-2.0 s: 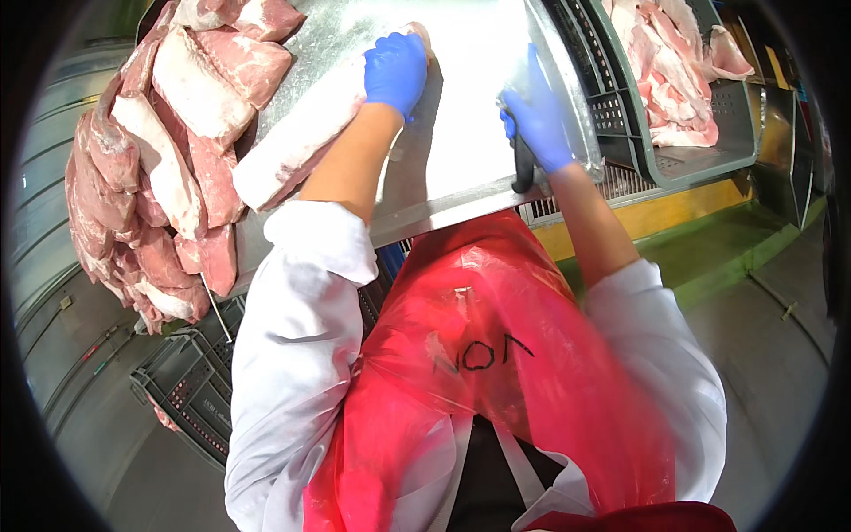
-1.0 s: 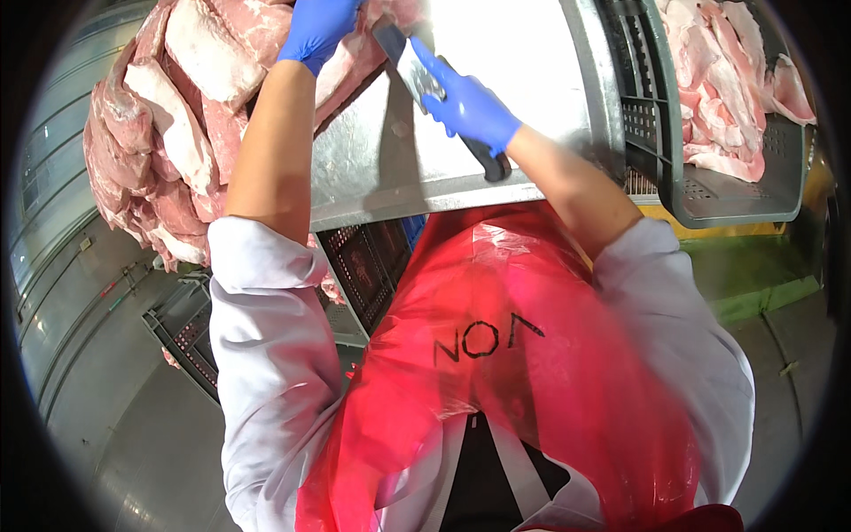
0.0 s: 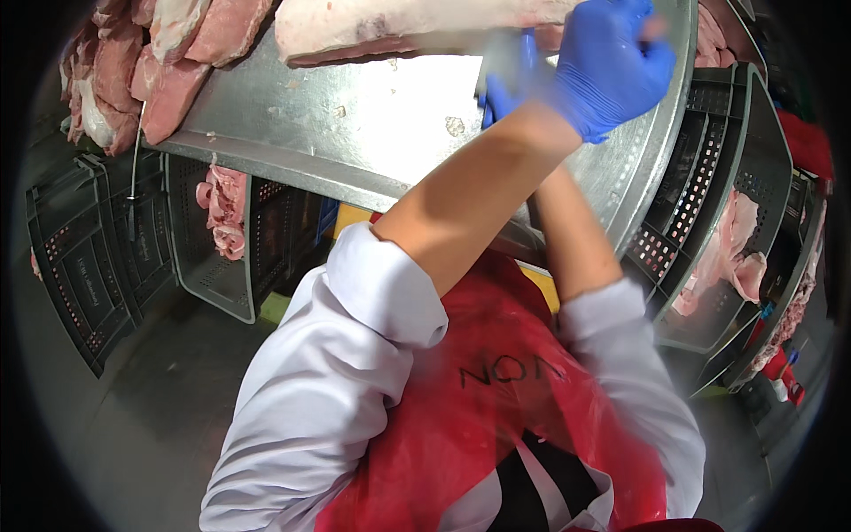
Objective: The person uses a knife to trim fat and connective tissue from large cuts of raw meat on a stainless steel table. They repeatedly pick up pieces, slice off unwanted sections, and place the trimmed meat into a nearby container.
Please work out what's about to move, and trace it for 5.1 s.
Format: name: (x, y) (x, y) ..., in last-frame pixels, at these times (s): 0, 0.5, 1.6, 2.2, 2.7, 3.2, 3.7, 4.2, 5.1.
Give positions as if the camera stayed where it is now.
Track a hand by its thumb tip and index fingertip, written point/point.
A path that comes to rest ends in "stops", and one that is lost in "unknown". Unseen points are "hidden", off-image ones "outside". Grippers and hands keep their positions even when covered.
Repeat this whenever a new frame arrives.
black-handled knife: (499, 73) (469, 93) (278, 114) (538, 181) (450, 99) (436, 94) (577, 172) (594, 218) outside
long pork loin: (425, 24) (425, 24) (425, 24) (425, 24) (425, 24) (425, 24) (425, 24) (425, 24) outside
long strip of fat: (572, 20) (575, 2) (707, 99) (524, 104) (546, 115) (543, 116) (546, 128) (622, 154) hidden
left hand: (653, 22)/(641, 24) (700, 28)/(692, 25) unknown
right hand: (487, 75)/(485, 64) (465, 88)/(476, 63) (371, 149)/(373, 98) (549, 241)/(559, 183) (489, 150)/(469, 98) (483, 151)/(458, 93) (566, 201)/(601, 158) (582, 229)/(622, 200) (489, 6)/outside

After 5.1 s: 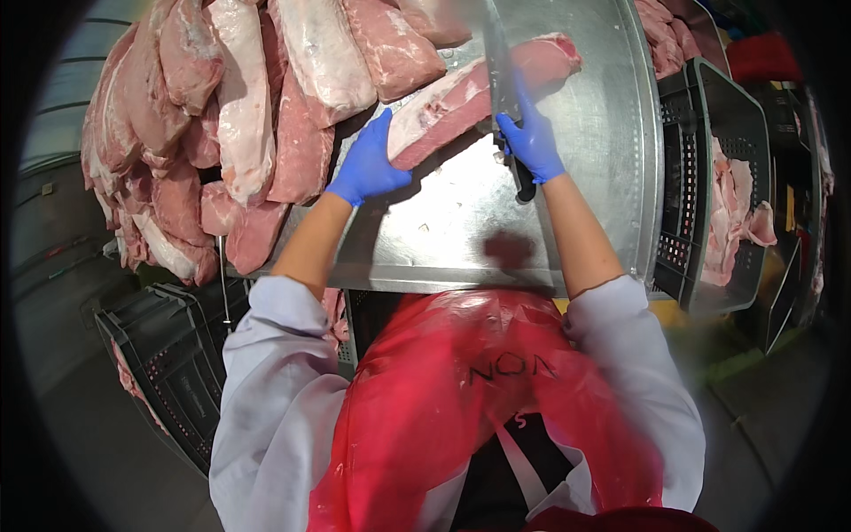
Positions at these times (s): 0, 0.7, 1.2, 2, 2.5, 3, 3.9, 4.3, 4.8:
black-handled knife: (504, 100) (474, 153) (456, 168) (501, 142) (476, 137) (409, 159) (446, 139) (401, 202) (410, 233)
long pork loin: (465, 100) (443, 120) (434, 117) (449, 112) (459, 115) (443, 133) stops
small meat trimming: hidden hidden hidden hidden hidden hidden hidden (373, 153) (356, 182)
left hand: (406, 170)/(386, 110) (357, 157)/(365, 141) (347, 155)/(361, 140) (411, 118)/(396, 105) (405, 121)/(393, 115) (400, 114)/(395, 115) (365, 153)/(360, 141) (369, 155)/(369, 147) (352, 142)/(356, 129)
right hand: (502, 118)/(520, 73) (475, 171)/(479, 116) (464, 201)/(470, 143) (494, 158)/(512, 106) (469, 155)/(485, 104) (415, 166)/(420, 117) (443, 151)/(444, 103) (408, 214)/(398, 166) (428, 251)/(403, 192)

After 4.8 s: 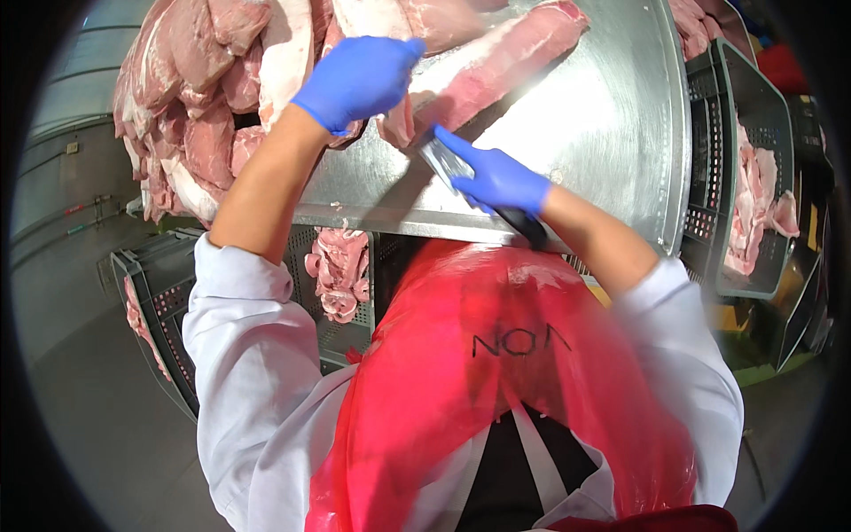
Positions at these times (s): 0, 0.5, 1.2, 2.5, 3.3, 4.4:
black-handled knife: (445, 166) (581, 134) (545, 54) (525, 98) (607, 127) (469, 112)
long pork loin: (481, 69) (481, 69) (500, 88) (489, 72) (501, 56) (481, 65)
small meat trimming: (399, 106) (289, 238) hidden hidden hidden hidden
left hand: (400, 69)/(404, 59) (286, 248)/(283, 230) (420, 115)/(384, 105) (378, 79)/(383, 75) (501, 62)/(484, 31) (455, 40)/(453, 33)
right hand: (461, 185)/(442, 128) (582, 154)/(587, 109) (544, 66)/(553, 29) (523, 110)/(529, 66) (606, 156)/(622, 112) (468, 112)/(477, 66)

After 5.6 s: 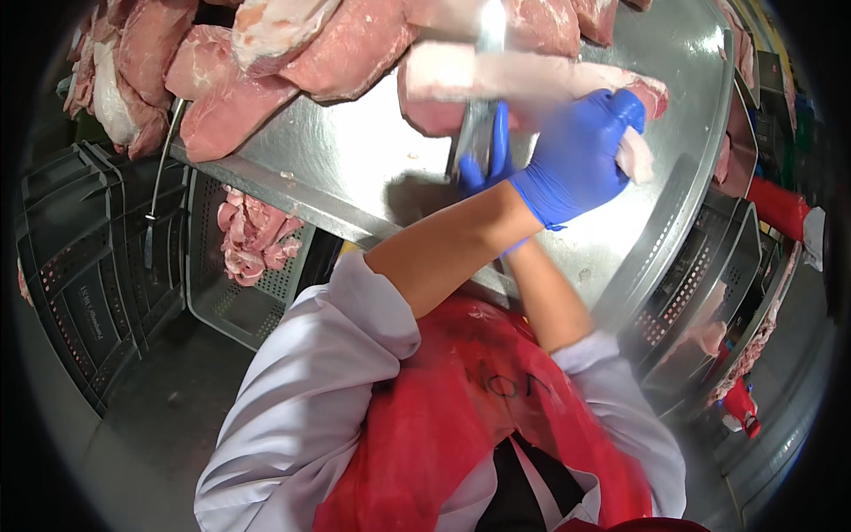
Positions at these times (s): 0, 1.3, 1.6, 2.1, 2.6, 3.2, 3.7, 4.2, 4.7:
black-handled knife: (476, 133) (621, 242) (645, 159) (617, 171) (641, 279) (630, 166) (588, 200) (571, 185) (612, 183)
long pork loin: (525, 90) (525, 90) (541, 70) (517, 110) (522, 147) (515, 137) (486, 127) stops
pale strip of fat and sinew: (572, 100) (225, 266) hidden hidden hidden hidden hidden hidden hidden
left hand: (627, 133)/(630, 112) (214, 275)/(206, 255) (530, 101)/(538, 43) (538, 156)/(549, 102) (617, 188)/(613, 147) (625, 131)/(615, 131) (652, 149)/(637, 134) (686, 159)/(676, 159) (477, 75)/(462, 38)
right hand: (462, 159)/(489, 121) (609, 255)/(645, 230) (640, 166)/(671, 150) (621, 166)/(644, 145) (624, 297)/(654, 272) (615, 188)/(640, 159) (595, 195)/(615, 160) (567, 198)/(585, 158) (619, 193)/(633, 156)

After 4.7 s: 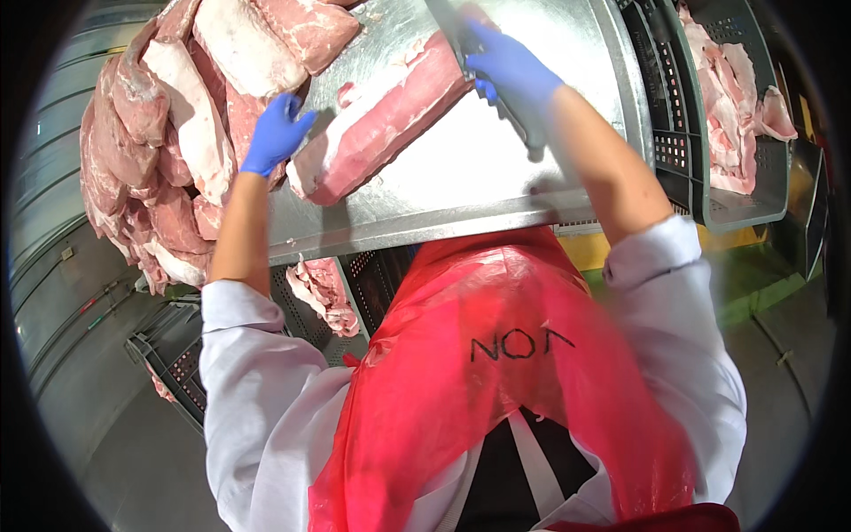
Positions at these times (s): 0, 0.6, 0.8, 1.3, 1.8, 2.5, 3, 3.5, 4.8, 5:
black-handled knife: (472, 60) (468, 52) (444, 53) (462, 111) (479, 165) (454, 75) (386, 153) (356, 158) (343, 205) (336, 216)
wide strip of sinew and meat: hidden hidden hidden (404, 66) (338, 88) (340, 106) (343, 106) (327, 114) (284, 179) (265, 186)
left hand: (316, 107)/(296, 96) (420, 52)/(408, 49) (413, 50)/(407, 49) (405, 46)/(403, 45) (316, 78)/(322, 73) (337, 97)/(345, 89) (349, 102)/(346, 88) (329, 90)/(333, 80) (301, 125)/(296, 123) (287, 141)/(278, 141)
right hand: (476, 62)/(471, 23) (467, 55)/(467, 14) (449, 62)/(439, 24) (465, 118)/(445, 76) (512, 195)/(487, 137) (453, 91)/(457, 39) (390, 156)/(379, 108) (358, 170)/(355, 125) (340, 225)/(334, 189) (340, 228)/(335, 189)

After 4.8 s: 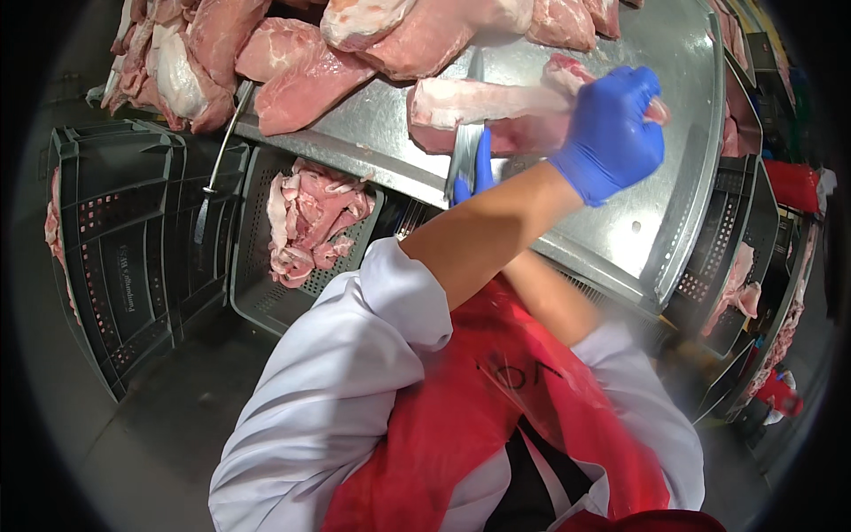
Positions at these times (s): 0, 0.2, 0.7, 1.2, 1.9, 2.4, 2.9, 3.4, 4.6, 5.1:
black-handled knife: (464, 157) (449, 160) (356, 173) (635, 169) (643, 197) (604, 132) (560, 126) (539, 103) (646, 256) (656, 255)
long pork loin: (519, 117) (519, 117) (519, 117) (519, 117) (534, 120) (546, 145) (557, 131) (557, 112) (580, 119) (761, 129)
wide strip of sinew and meat: (539, 100) (545, 90) (576, 113) (300, 253) hidden hidden hidden hidden hidden hidden
left hand: (649, 112)/(647, 106) (676, 128)/(680, 124) (733, 130)/(736, 129) (280, 228)/(266, 200) (479, 156)/(484, 112) (498, 177)/(502, 128) (501, 162)/(502, 122) (507, 150)/(496, 110) (623, 112)/(609, 108) outside
right hand: (449, 173)/(463, 135) (448, 175)/(467, 136) (391, 205)/(378, 156) (617, 195)/(631, 170) (629, 213)/(644, 198) (598, 172)/(606, 166) (565, 185)/(570, 171) (555, 153)/(557, 141) (638, 278)/(639, 273) (649, 272)/(648, 271)

